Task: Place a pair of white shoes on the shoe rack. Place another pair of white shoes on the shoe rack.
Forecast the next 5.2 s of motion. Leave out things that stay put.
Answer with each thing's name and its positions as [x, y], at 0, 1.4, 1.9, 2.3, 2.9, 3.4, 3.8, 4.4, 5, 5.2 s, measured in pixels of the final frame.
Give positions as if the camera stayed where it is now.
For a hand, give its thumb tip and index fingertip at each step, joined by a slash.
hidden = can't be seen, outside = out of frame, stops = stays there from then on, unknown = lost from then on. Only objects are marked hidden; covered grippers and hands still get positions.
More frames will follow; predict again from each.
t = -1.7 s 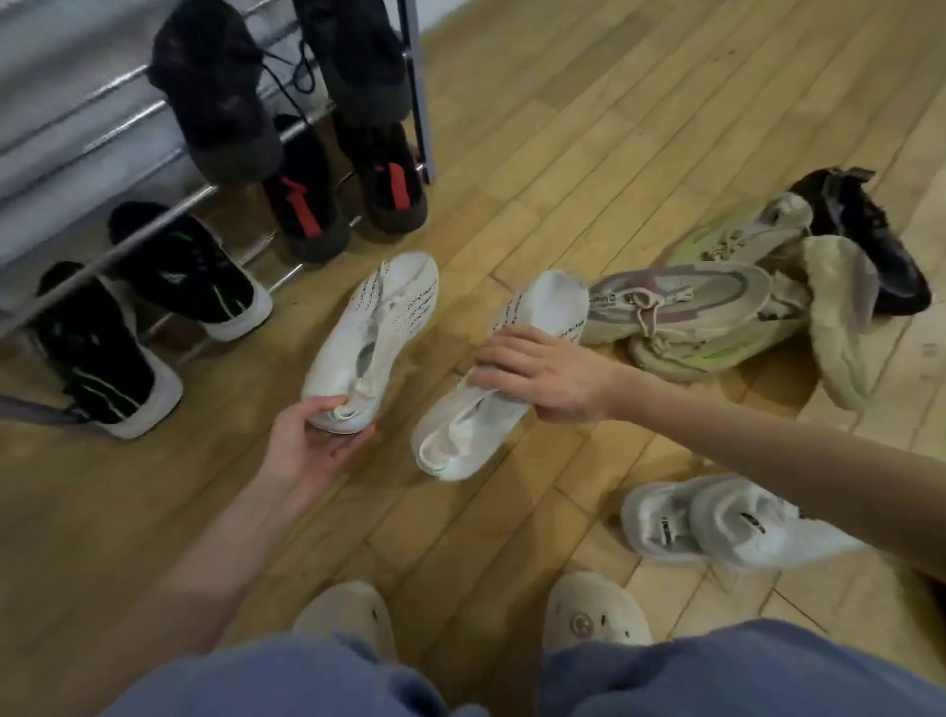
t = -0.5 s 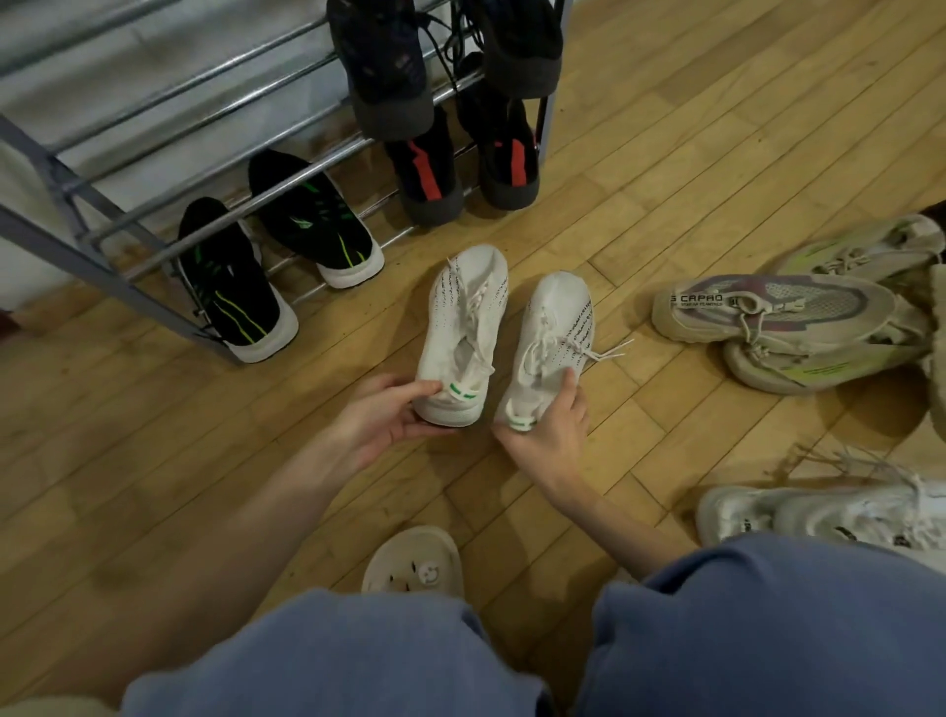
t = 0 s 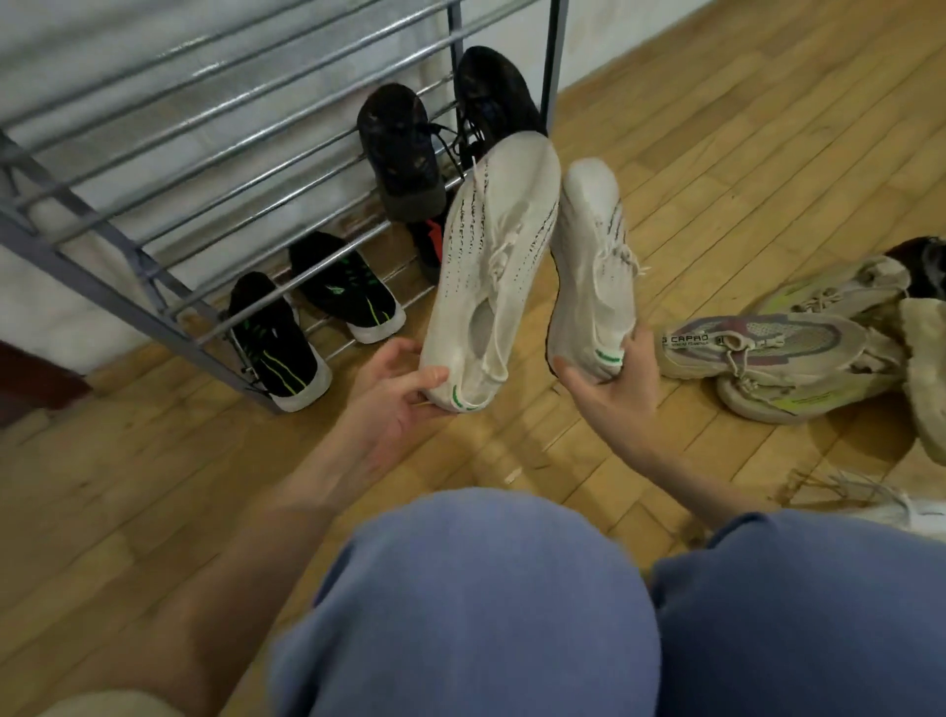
white sneaker with green heel stripe: [492, 269] [221, 293] [201, 298] stops
white sneaker with green heel stripe: [594, 269] [288, 216] [307, 233] stops
white sneaker with black logo: [902, 514] [902, 514] [902, 514] [902, 514] [927, 545] [912, 483] [843, 384] [746, 373] [629, 242] [530, 162]
white sneaker with black logo: [753, 551] [753, 551] [753, 551] [753, 551] [753, 551] [753, 551] [753, 551] [834, 548] [754, 280] [669, 198]
left hand: [453, 376]/[438, 352] [221, 328]/[230, 334] [419, 378]/[429, 378] [610, 378]/[621, 381] [754, 509]/[753, 503] [802, 462]/[774, 488] [731, 419]/[714, 423] [664, 396]/[661, 398] [564, 285]/[565, 294] [484, 220]/[485, 238]
right hand: [556, 355]/[569, 323] [291, 275]/[302, 247] [537, 368]/[542, 310] [761, 465]/[781, 417] [880, 543]/[882, 561] [861, 500]/[844, 504] [838, 475]/[868, 492] [742, 496]/[851, 601] [697, 312]/[784, 304] [624, 245]/[695, 218]

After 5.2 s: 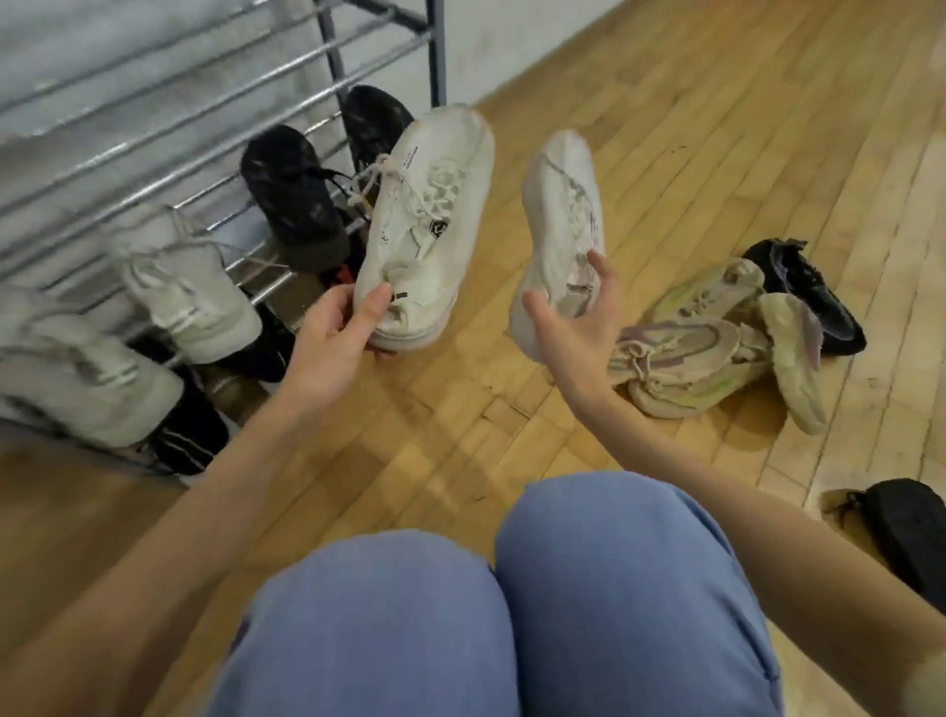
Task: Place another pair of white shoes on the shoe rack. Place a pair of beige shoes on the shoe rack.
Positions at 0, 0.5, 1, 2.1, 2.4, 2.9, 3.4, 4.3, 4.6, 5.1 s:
white sneaker with black logo: [426, 225] [225, 94] [227, 8] [238, 44] stops
white sneaker with black logo: [562, 237] [386, 101] outside [365, 21] stops
beige sneaker with grey and pink panels: [673, 352] [673, 352] [673, 352] [673, 352] [644, 356] [640, 360] [647, 359] [563, 347] [557, 407] [548, 428]
beige sneaker with grey and pink panels: [794, 359] [794, 359] [794, 359] [794, 359] [794, 359] [794, 359] [794, 359] [732, 343] [662, 341] [585, 371]
left hand: [388, 280]/[393, 291] [195, 141]/[225, 169] outside/[248, 38] [515, 325]/[512, 315] [544, 368]/[548, 357] [580, 367]/[552, 361] [590, 361]/[581, 370] [520, 377]/[508, 364] [525, 433]/[513, 430] [461, 378]/[468, 413]
right hand: [527, 286]/[587, 254] [384, 178]/[443, 97] outside [656, 355]/[664, 330] [687, 344]/[722, 321] [734, 339]/[716, 357] [758, 345]/[735, 354] [753, 394]/[768, 402] [715, 373]/[714, 379] [660, 351]/[651, 362]

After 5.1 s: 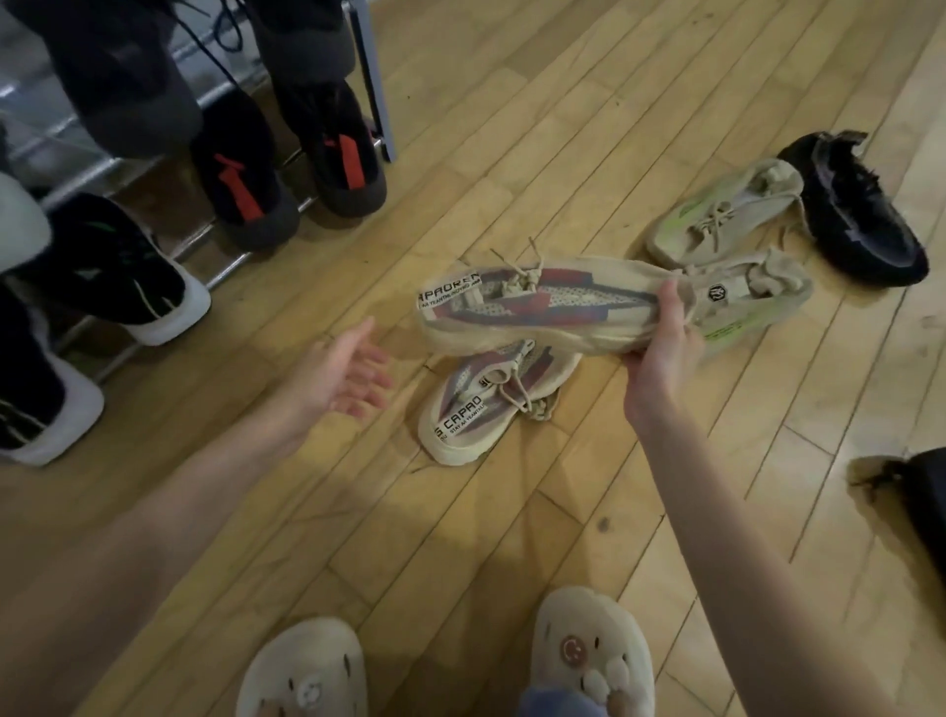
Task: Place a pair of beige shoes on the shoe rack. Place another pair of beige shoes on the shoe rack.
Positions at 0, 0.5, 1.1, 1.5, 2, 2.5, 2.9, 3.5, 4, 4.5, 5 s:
beige sneaker with grey and pink panels: [495, 396] [495, 396] [498, 369] [468, 246] outside outside outside outside stops
beige sneaker with grey and pink panels: [554, 308] [395, 300] [338, 335] [254, 185] outside outside outside outside stops
beige sneaker with lime stripe: [739, 300] [739, 300] [739, 300] [739, 300] [739, 300] [739, 300] [739, 300] [739, 300] [739, 300] [689, 317] [647, 312]
left hand: [377, 318]/[393, 365] [323, 351]/[340, 363] [279, 393]/[283, 399] [165, 319]/[189, 320] outside outside outside outside [264, 242]/[262, 230] [537, 272]/[544, 266] [570, 331]/[573, 332]
right hand: [659, 278]/[645, 295] [531, 323]/[569, 338] [427, 396]/[540, 396] [412, 274]/[511, 257] [158, 137]/outside outside unknown

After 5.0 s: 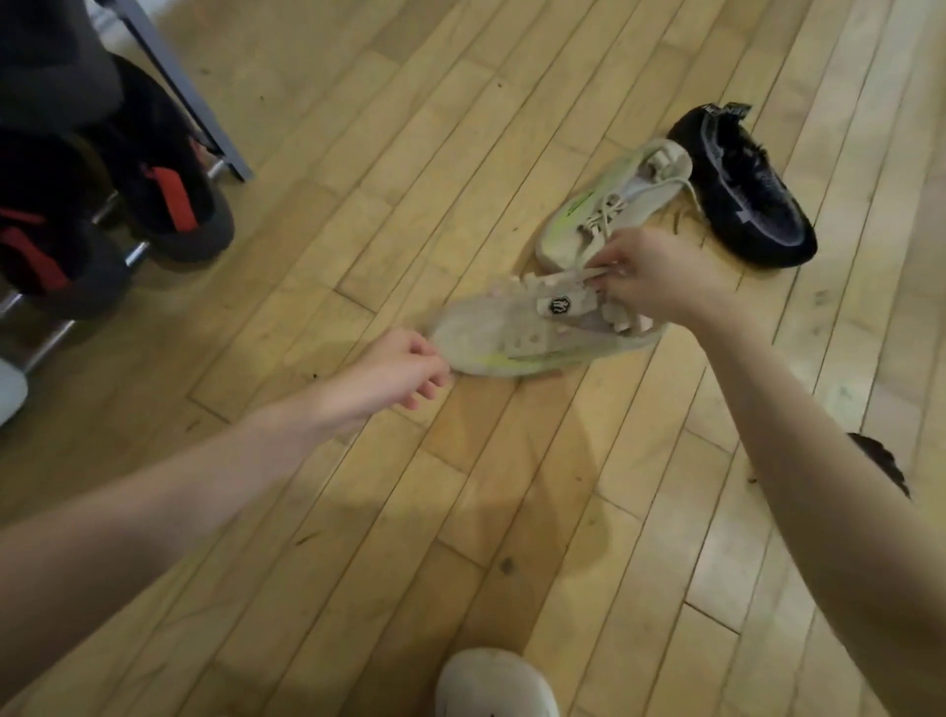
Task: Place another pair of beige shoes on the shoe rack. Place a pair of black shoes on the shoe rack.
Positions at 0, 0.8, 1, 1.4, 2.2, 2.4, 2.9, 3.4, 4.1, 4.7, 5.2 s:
beige sneaker with lime stripe: [544, 322] [407, 284] [383, 287] [292, 346] [243, 355] [143, 316] hidden hidden hidden hidden hidden
beige sneaker with lime stripe: [613, 203] [614, 207] [616, 203] [535, 282] [462, 310] [419, 273] hidden hidden hidden hidden hidden
black sneaker with grey pattern: [879, 461] [879, 461] [879, 461] [879, 461] [879, 461] [879, 461] [879, 461] [879, 461] [879, 461] [879, 461] [933, 594]
left hand: [446, 372]/[449, 373] [425, 365]/[432, 347] [393, 376]/[396, 356] [311, 436]/[312, 404] [247, 453]/[265, 413] [163, 425]/[178, 382] unknown
right hand: [599, 274]/[589, 275] [593, 288]/[579, 235] [569, 279]/[582, 255] [421, 258]/[457, 254] [483, 352]/[508, 307] [428, 310]/[477, 247] unknown

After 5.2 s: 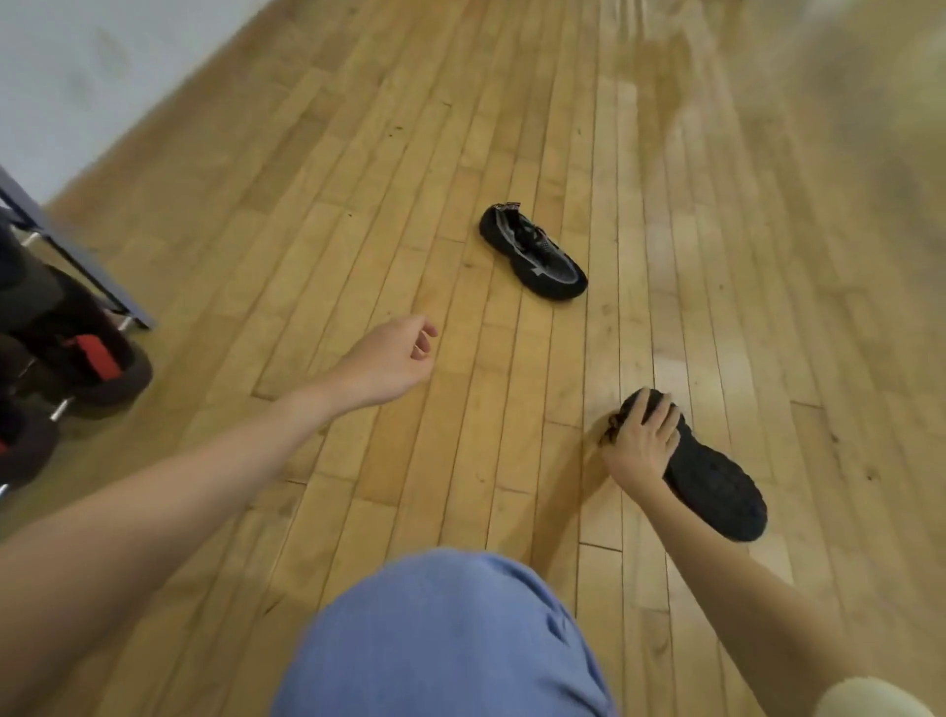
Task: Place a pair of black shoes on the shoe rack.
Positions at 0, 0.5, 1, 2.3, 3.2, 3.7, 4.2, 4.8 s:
black sneaker with grey pattern: [695, 466] [619, 409] [399, 351] [377, 371] [304, 384] [226, 429] [59, 465] hidden
black sneaker with grey pattern: [532, 251] [532, 251] [532, 251] [532, 251] [482, 360] [459, 358] [348, 379] outside
left hand: [428, 353]/[434, 334] [417, 367]/[419, 354] [292, 432]/[296, 425] [362, 391]/[348, 389] [275, 386]/[257, 387] [193, 434]/[172, 437] outside unknown
right hand: [611, 439]/[649, 391] [558, 382]/[589, 321] [390, 379]/[452, 348] [494, 287]/[508, 249] [482, 366]/[485, 371] [413, 422]/[438, 376] [332, 422]/[361, 387] outside

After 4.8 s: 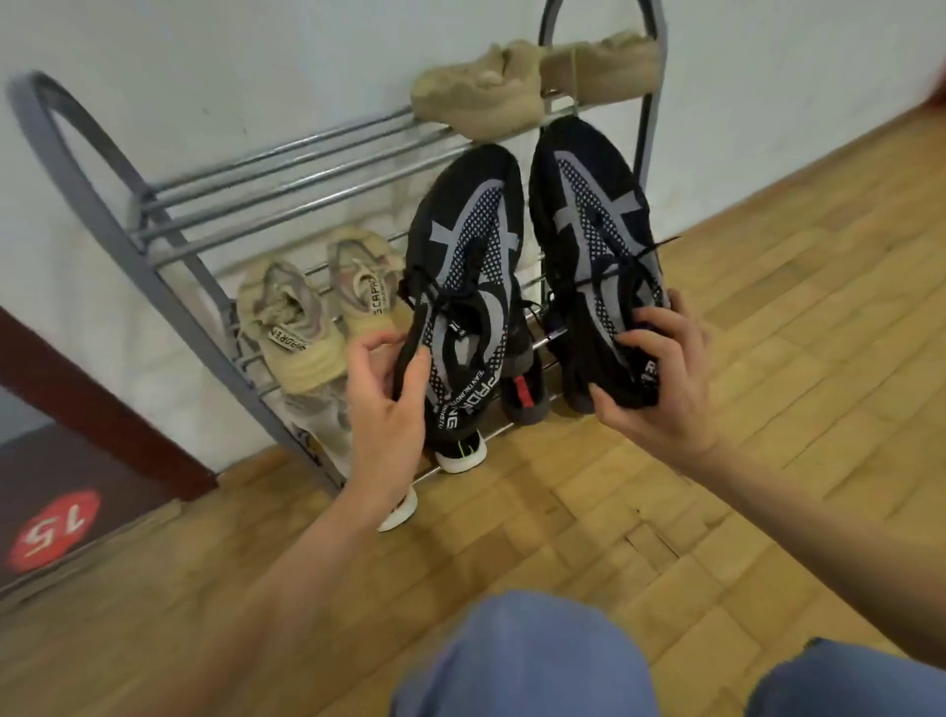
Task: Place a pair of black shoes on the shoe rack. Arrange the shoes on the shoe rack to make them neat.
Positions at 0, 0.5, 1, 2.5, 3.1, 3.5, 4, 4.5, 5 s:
beige sneaker with lime stripe: [477, 93] [477, 93] [477, 93] [477, 93] [474, 73] [491, 66] [535, 67] stops
beige sneaker with lime stripe: [603, 69] [603, 69] [603, 69] [603, 69] [576, 55] [581, 50] [600, 42] [610, 43] [610, 43]
black sneaker with grey pattern: [461, 296] [215, 155] [207, 157] [216, 173] stops
black sneaker with grey pattern: [599, 259] [381, 107] [296, 115] [310, 151] stops
left hand: [424, 349]/[408, 335] [232, 198]/[193, 206] [190, 137]/[197, 161] [271, 187]/[176, 101] [563, 89]/[521, 84] [562, 82]/[541, 89] [588, 82]/[576, 58] [536, 162]/[540, 156] [514, 265]/[502, 216]
right hand: [590, 372]/[626, 331] [394, 219]/[408, 166] [296, 150]/[302, 107] [368, 161]/[372, 99] [604, 82]/[609, 35] [606, 75]/[610, 38] [612, 71]/[609, 39] [621, 182]/[638, 162] [570, 233]/[579, 203]

